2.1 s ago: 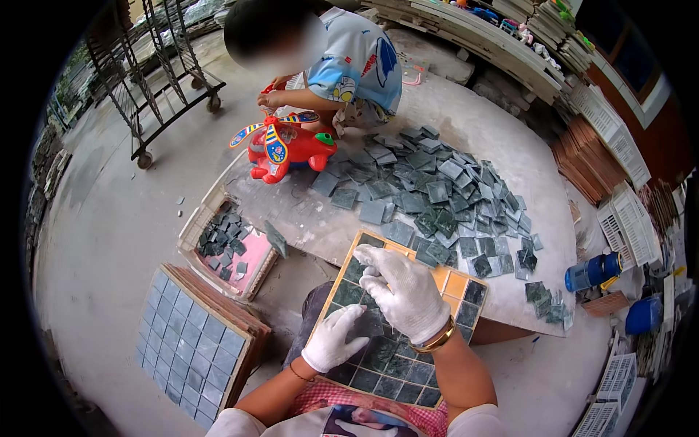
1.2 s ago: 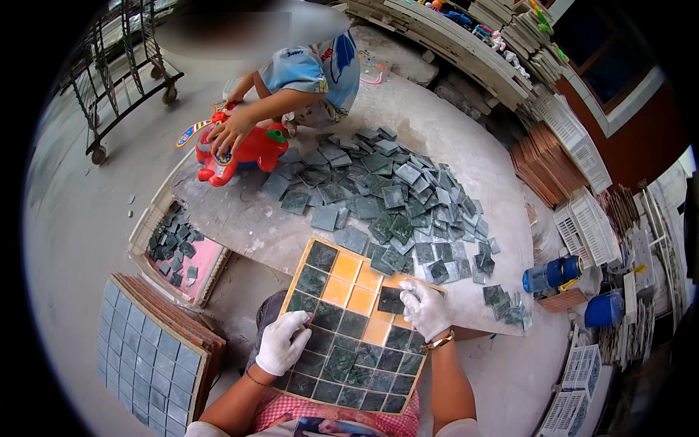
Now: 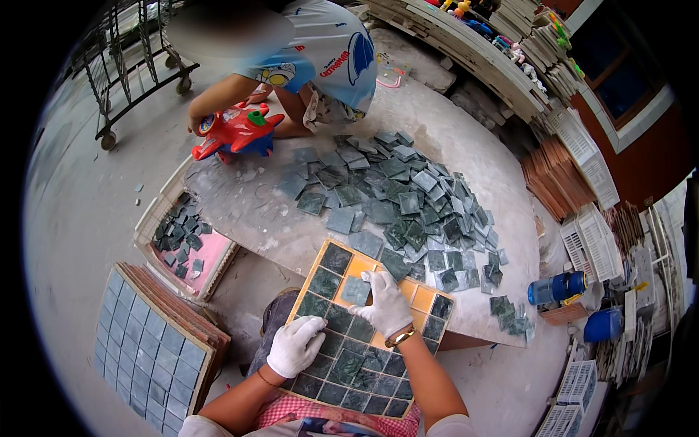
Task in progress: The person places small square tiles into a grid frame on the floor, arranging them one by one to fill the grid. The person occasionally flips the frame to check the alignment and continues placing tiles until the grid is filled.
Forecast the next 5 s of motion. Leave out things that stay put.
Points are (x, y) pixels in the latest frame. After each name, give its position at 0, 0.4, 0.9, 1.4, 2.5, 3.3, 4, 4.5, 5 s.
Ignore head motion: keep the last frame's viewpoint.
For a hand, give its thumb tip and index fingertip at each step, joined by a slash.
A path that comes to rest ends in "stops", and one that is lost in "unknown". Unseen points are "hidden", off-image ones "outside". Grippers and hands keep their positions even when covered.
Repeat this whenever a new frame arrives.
green square tile: (394, 263) (394, 263) (385, 268) (359, 268) stops
green square tile: hidden hidden hidden (389, 258) (383, 278) stops
green square tile: hidden hidden hidden hidden hidden (391, 277) (375, 304) stops
green square tile: hidden hidden hidden hidden hidden hidden hidden (427, 272) (408, 284)
left hand: (320, 335)/(323, 324) (323, 336)/(325, 326) (350, 312)/(356, 288) (352, 312)/(354, 284) (360, 307)/(366, 278) (339, 280)/(346, 264) (365, 312)/(369, 303) (364, 319)/(367, 301) (364, 312)/(368, 297)
right hand: (352, 307)/(368, 274) (342, 308)/(355, 281) (379, 283)/(395, 253) (366, 275)/(368, 256) (382, 290)/(393, 266) (383, 288)/(400, 260) (405, 259)/(415, 245) (431, 266)/(428, 261) (405, 281)/(410, 271)

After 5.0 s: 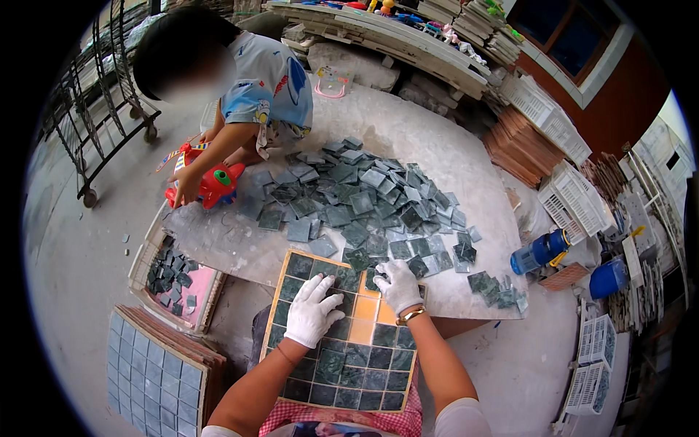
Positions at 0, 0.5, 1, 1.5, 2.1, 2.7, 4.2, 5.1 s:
green square tile: hidden hidden (389, 264) (366, 317) (365, 307) stops
green square tile: hidden hidden hidden hidden hidden (370, 220) (392, 290) (393, 290)
left hand: (340, 314)/(340, 299) (337, 318)/(342, 301) (340, 316)/(340, 297) (335, 312)/(335, 293) (334, 321)/(332, 300) (352, 336)/(358, 315) (347, 335)/(353, 316) unknown
right hand: (375, 277)/(379, 267) (377, 264)/(387, 248) (390, 244)/(384, 243) (373, 308)/(374, 301) (362, 324)/(368, 304) (360, 225)/(375, 209) (389, 299)/(388, 281) (388, 246)/(404, 228)

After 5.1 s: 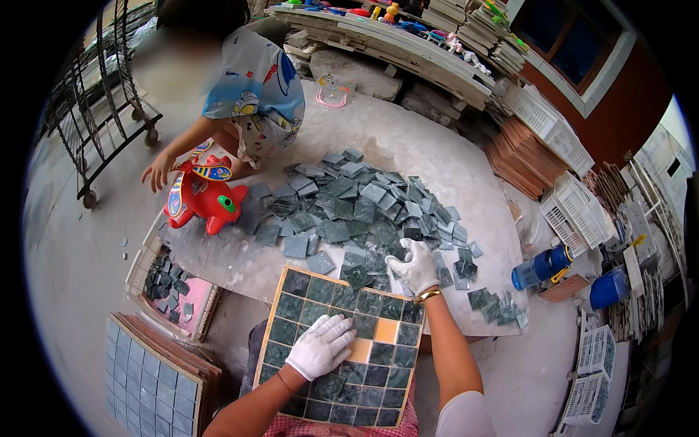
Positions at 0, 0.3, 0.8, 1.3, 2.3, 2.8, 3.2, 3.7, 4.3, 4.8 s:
green square tile: (398, 252) (405, 306) (387, 327) stops
green square tile: hidden (416, 284) (416, 284) (414, 284) (355, 349) stops
green veined square tile: (327, 386) (327, 386) (327, 386) (327, 386) (327, 386) (331, 378) (450, 295) stops
green square tile: (357, 277) (357, 277) (357, 277) (357, 277) (357, 277) (357, 277) (357, 277) (357, 277) (357, 277) (377, 280)
right hand: (387, 261)/(404, 242) (402, 313)/(403, 300) (388, 322)/(388, 311) (403, 307)/(412, 293) (355, 361)/(360, 337) (323, 388)/(330, 364) (427, 306)/(448, 285) (393, 330)/(422, 299) (367, 312)/(396, 282) (373, 272)/(399, 249)

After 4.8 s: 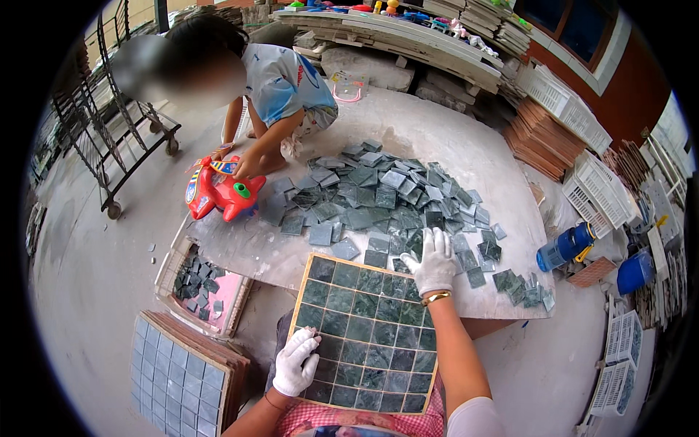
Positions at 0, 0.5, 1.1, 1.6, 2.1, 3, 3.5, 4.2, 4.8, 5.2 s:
left hand: (313, 355)/(317, 341) (282, 343)/(283, 325) (415, 343)/(415, 307) (317, 328)/(303, 297) (311, 368)/(287, 333) (369, 378)/(371, 345) (291, 351)/(275, 325) (318, 389)/(314, 361) (316, 389)/(312, 361) (286, 373)/(286, 344)
right hand: (400, 258)/(424, 234) (290, 292)/(311, 257) (373, 408)/(371, 394) (387, 319)/(412, 292) (407, 308)/(431, 284) (483, 359)/(487, 348) (311, 404)/(305, 376) (398, 387)/(405, 374) (399, 388)/(402, 378) (324, 401)/(327, 364)

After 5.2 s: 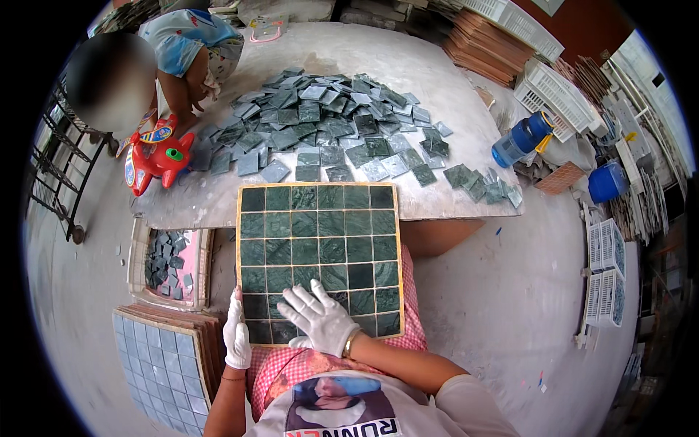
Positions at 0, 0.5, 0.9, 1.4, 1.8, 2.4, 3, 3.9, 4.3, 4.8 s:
gray-green square tile: hidden hidden (258, 333) (258, 333) (258, 333) (258, 333) (258, 333) (270, 322) (278, 329) (276, 327)
left hand: (246, 321)/(240, 291) (258, 321)/(243, 293) (205, 310)/(222, 286) (201, 315)/(219, 293) (272, 331)/(236, 296) (232, 303)/(227, 289) (256, 296)/(247, 280) (245, 304)/(245, 295) (250, 304)/(251, 297) (252, 315)/(240, 297)
right hand: (295, 343)/(285, 302) (387, 310)/(412, 276) (291, 345)/(281, 305) (261, 369)/(237, 346) (423, 289)/(436, 272) (437, 260)/(436, 254) (330, 300)/(325, 290) (279, 322)/(276, 306) (291, 342)/(279, 317) (303, 295)/(297, 279)

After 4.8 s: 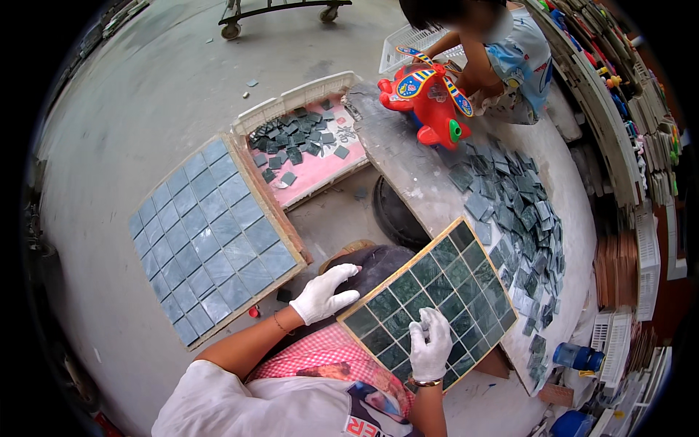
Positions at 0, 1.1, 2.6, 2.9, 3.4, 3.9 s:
left hand: (355, 295)/(355, 268) (362, 318)/(384, 285) (368, 315)/(392, 289) (363, 313)/(386, 288) (360, 315)/(385, 288) (367, 311)/(393, 288)
right hand: (410, 326)/(421, 312) (473, 354)/(470, 344) (485, 357)/(481, 376) (481, 361)/(491, 373) (487, 371)/(491, 375) (486, 372)/(491, 381)

